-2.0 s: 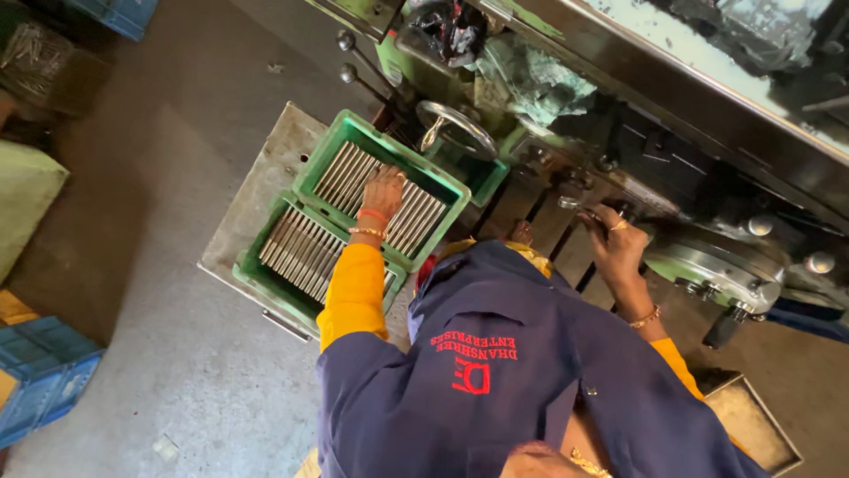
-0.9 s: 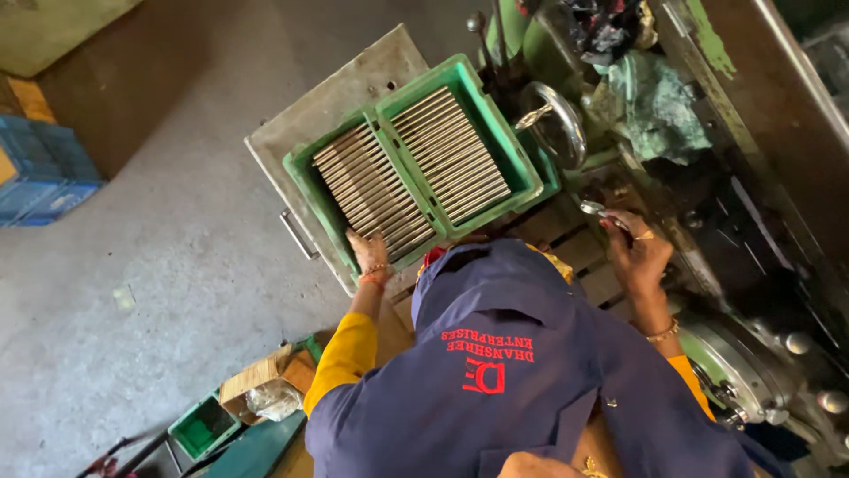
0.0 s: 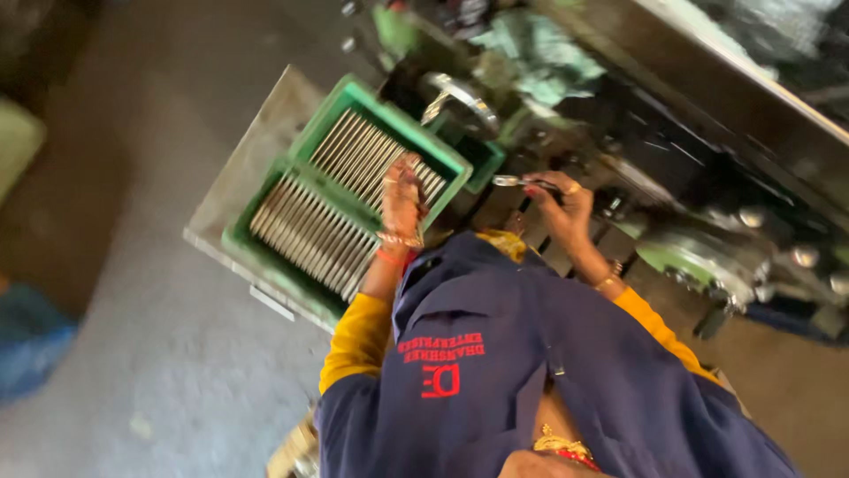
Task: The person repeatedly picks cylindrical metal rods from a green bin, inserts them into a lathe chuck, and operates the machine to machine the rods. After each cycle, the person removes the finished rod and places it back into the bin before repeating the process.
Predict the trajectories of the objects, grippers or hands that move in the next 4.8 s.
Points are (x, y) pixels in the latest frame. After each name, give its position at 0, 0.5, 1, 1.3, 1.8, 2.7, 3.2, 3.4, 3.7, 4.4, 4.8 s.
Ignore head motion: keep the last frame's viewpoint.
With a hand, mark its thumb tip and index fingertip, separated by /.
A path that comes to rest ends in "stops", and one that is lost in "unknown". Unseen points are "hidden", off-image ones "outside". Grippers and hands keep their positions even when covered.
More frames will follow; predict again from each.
steel rod: (419, 202) (528, 235) (559, 226) (549, 241) (509, 186) (650, 129) outside outside outside hidden hidden
small metal drive dog clamp: (505, 181) (540, 191) (565, 218) (554, 234) (487, 162) (599, 79) outside outside hidden hidden hidden
thin metal hex key: hidden (560, 206) (579, 223) (570, 241) (737, 251) outside outside outside outside outside outside
left hand: (411, 170)/(416, 161) (540, 195)/(551, 176) (564, 229)/(574, 212) (552, 246)/(561, 232) (497, 151)/(505, 164) (636, 121)/(644, 110) outside outside outside outside outside
right hand: (531, 188)/(531, 180) (553, 211)/(564, 197) (597, 224)/(577, 253) (581, 238)/(576, 270) (742, 249)/(726, 254) outside outside outside outside outside outside

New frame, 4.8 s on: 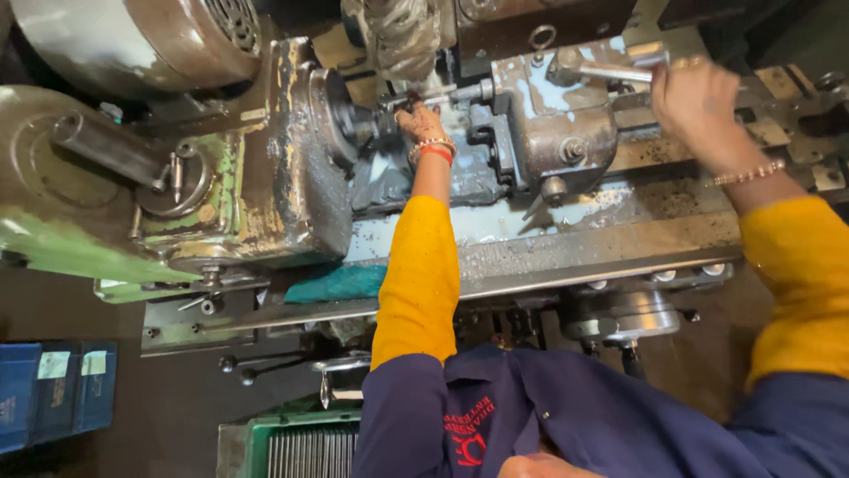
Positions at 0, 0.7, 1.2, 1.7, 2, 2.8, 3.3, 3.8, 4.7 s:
steel rod: hidden (411, 134) (404, 112) (416, 106) (422, 97) (422, 116) (422, 116) (422, 116) hidden
steel rod: (422, 101) (418, 118) hidden hidden hidden (448, 384) (423, 417) outside (445, 442)
small metal drive dog clamp: hidden hidden (370, 120) (379, 115) (381, 108) (393, 139) (393, 139) hidden hidden
small metal drive dog clamp: (386, 108) (383, 123) hidden hidden hidden (452, 363) (405, 391) (403, 445) (439, 426)
thin metal hex key: (663, 58) (657, 56) (658, 52) (671, 52) (745, 48) (534, 252) (461, 323) (414, 405) (454, 396)
tailstock lever with black knob: (618, 73) (612, 73) (612, 71) (619, 72) (640, 60) stops
left hand: (413, 94)/(414, 101) (406, 113)/(398, 114) (422, 107)/(398, 117) (394, 108)/(405, 110) (409, 118)/(416, 114) (440, 361)/(442, 339) (408, 362)/(415, 366) (396, 405)/(409, 421) (431, 397)/(437, 390)
right hand: (658, 65)/(678, 86) (657, 68)/(671, 77) (657, 61)/(675, 76) (666, 61)/(681, 76) (725, 57)/(725, 68) (569, 298)/(579, 276) (465, 324)/(459, 337) (426, 393)/(422, 409) (464, 392)/(460, 392)

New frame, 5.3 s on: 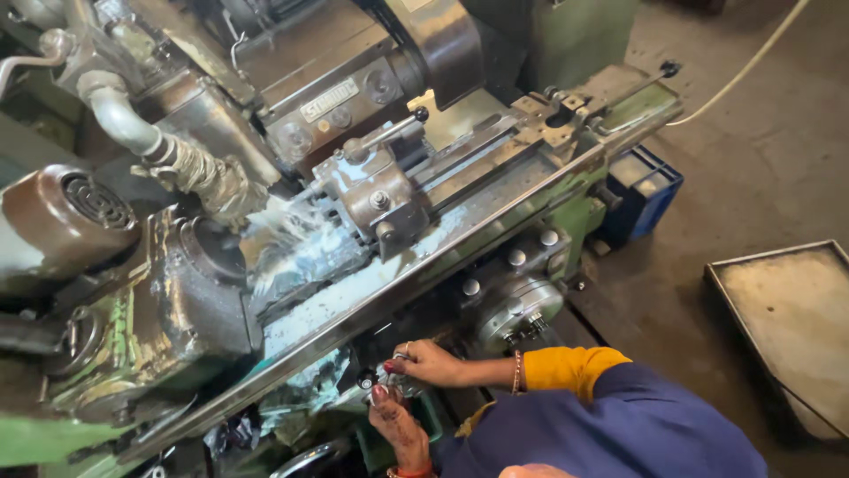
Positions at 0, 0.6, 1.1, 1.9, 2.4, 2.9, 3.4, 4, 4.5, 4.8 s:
steel rod: (386, 397) (339, 404) hidden hidden hidden hidden hidden hidden hidden hidden
steel rod: hidden hidden hidden hidden outside outside outside outside (352, 471) outside
small metal drive dog clamp: (381, 389) (334, 386) outside outside outside outside (323, 458) (346, 448) (341, 458) (362, 474)
thin metal hex key: (394, 361) hidden hidden hidden hidden hidden hidden hidden (358, 443) (377, 461)
left hand: (375, 389)/(394, 382) (333, 393)/(347, 389) outside/(340, 473) outside outside outside outside/(304, 461) (345, 456)/(344, 435) (343, 464)/(340, 448) (375, 475)/(363, 467)
right hand: (387, 365)/(397, 368) (341, 368)/(343, 369) (305, 461)/(299, 457) (337, 471)/(333, 465) outside/(341, 477) outside (342, 449)/(339, 439) (366, 452)/(362, 441) (371, 439)/(369, 444) (385, 448)/(401, 473)

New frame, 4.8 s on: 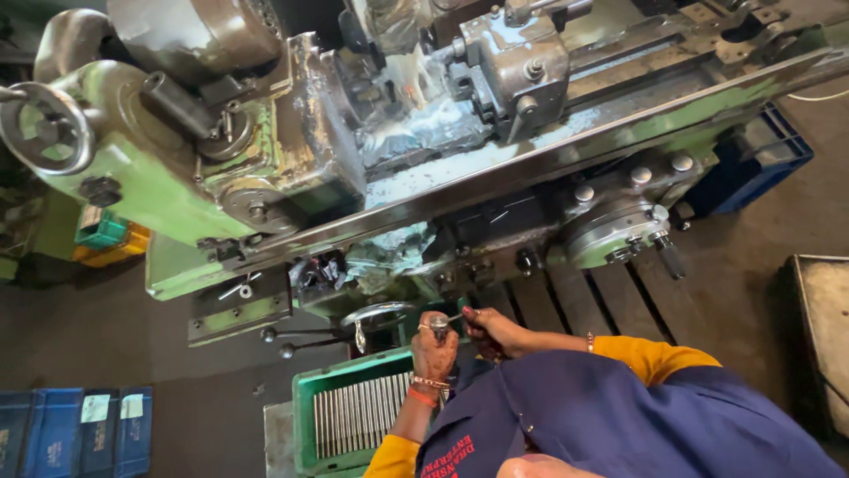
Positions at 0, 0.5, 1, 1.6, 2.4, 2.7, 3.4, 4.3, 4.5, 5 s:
steel rod: hidden hidden (407, 68) (407, 68) (414, 69) (418, 68) (415, 77) hidden hidden (442, 63)
steel rod: (439, 333) (431, 383) (368, 371) (434, 108) hidden hidden hidden (408, 72) (406, 70) (412, 60)
small metal drive dog clamp: hidden hidden hidden (384, 51) (374, 87) (385, 87) (388, 87) hidden hidden (430, 27)
small metal drive dog clamp: (439, 323) (415, 352) (350, 345) (394, 99) hidden hidden hidden (376, 89) (375, 87) (383, 74)
thin metal hex key: (458, 316) (448, 325) (531, 208) outside outside outside outside outside outside hidden
tailstock lever with black knob: (554, 4) (554, 4) (554, 4) outside outside (562, 5) outside outside outside outside
left hand: (451, 328)/(442, 318) (429, 348)/(430, 341) (355, 344)/(362, 347) (412, 109)/(419, 105) (412, 65)/(421, 71) (409, 67)/(415, 71) (407, 78)/(396, 80) (395, 75)/(394, 82) (397, 81)/(400, 82) (452, 56)/(430, 46)
right hand: (468, 307)/(479, 333) (455, 316)/(464, 335) (549, 210)/(528, 210) outside outside outside outside outside outside (552, 226)/(550, 220)

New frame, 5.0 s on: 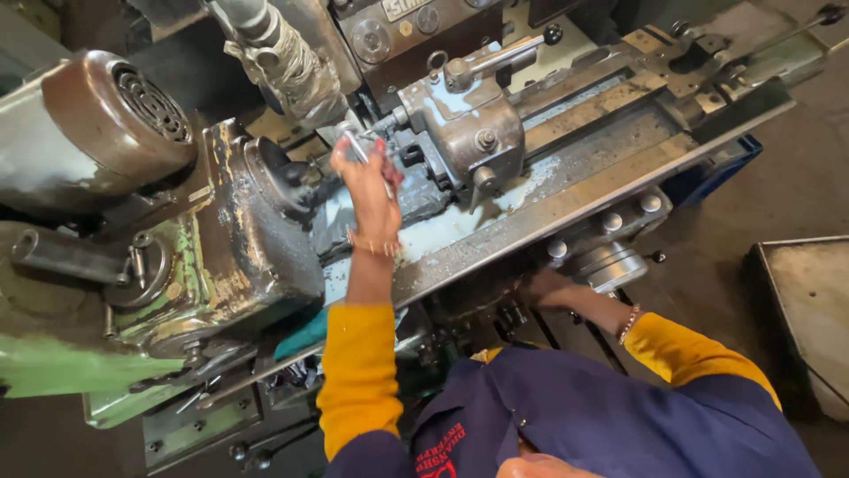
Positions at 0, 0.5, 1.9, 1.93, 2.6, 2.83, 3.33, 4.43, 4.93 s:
steel rod: (370, 163) (379, 374) outside outside (400, 461) outside outside hidden hidden
small metal drive dog clamp: (349, 130) (379, 353) (381, 472) (382, 469) (387, 438) (379, 431) (410, 437) (412, 457) (406, 464)
left hand: (378, 158)/(353, 148) (397, 371)/(384, 351) (389, 459)/(393, 454) (385, 459)/(393, 454) (387, 430)/(405, 406) (387, 435)/(390, 418) outside outside unknown
right hand: (518, 297)/(515, 289) (538, 270)/(546, 254) (403, 416)/(410, 435) (403, 417)/(408, 436) (404, 445)/(393, 437) (401, 426)/(397, 417) (425, 432)/(416, 419) (428, 449)/(419, 439) (419, 452)/(411, 443)

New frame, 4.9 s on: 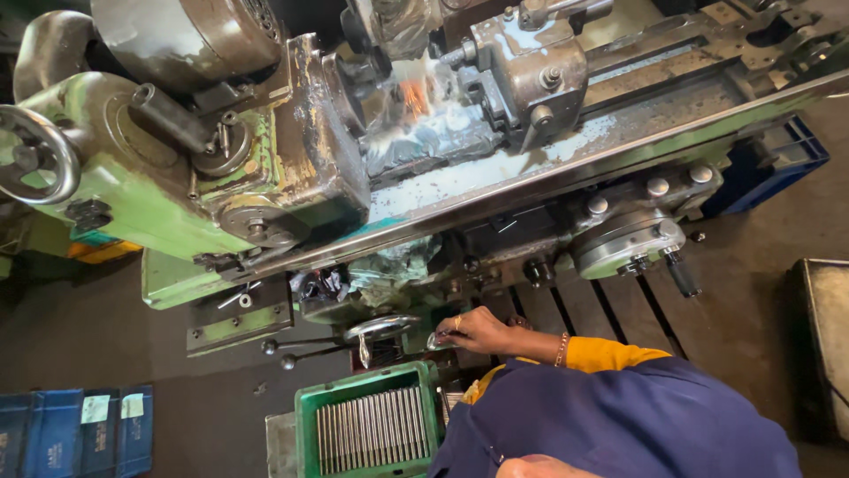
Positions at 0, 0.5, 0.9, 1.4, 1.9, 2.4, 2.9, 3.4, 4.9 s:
steel rod: hidden hidden (396, 412) (447, 375) (446, 380) (446, 361) (426, 357) (326, 346) hidden
small metal drive dog clamp: (435, 341) (430, 349) (435, 348) (445, 332) (440, 341) (448, 349) (403, 349) (297, 357) hidden
thin metal hex key: hidden hidden hidden hidden (460, 338) (467, 345) (482, 309) (582, 169) hidden
right hand: (446, 340)/(439, 331) (439, 348)/(434, 340) (450, 341)/(446, 335) (464, 332)/(460, 324) (461, 345)/(459, 335) (470, 334)/(486, 358) (485, 300)/(486, 318) (596, 182)/(571, 171) outside

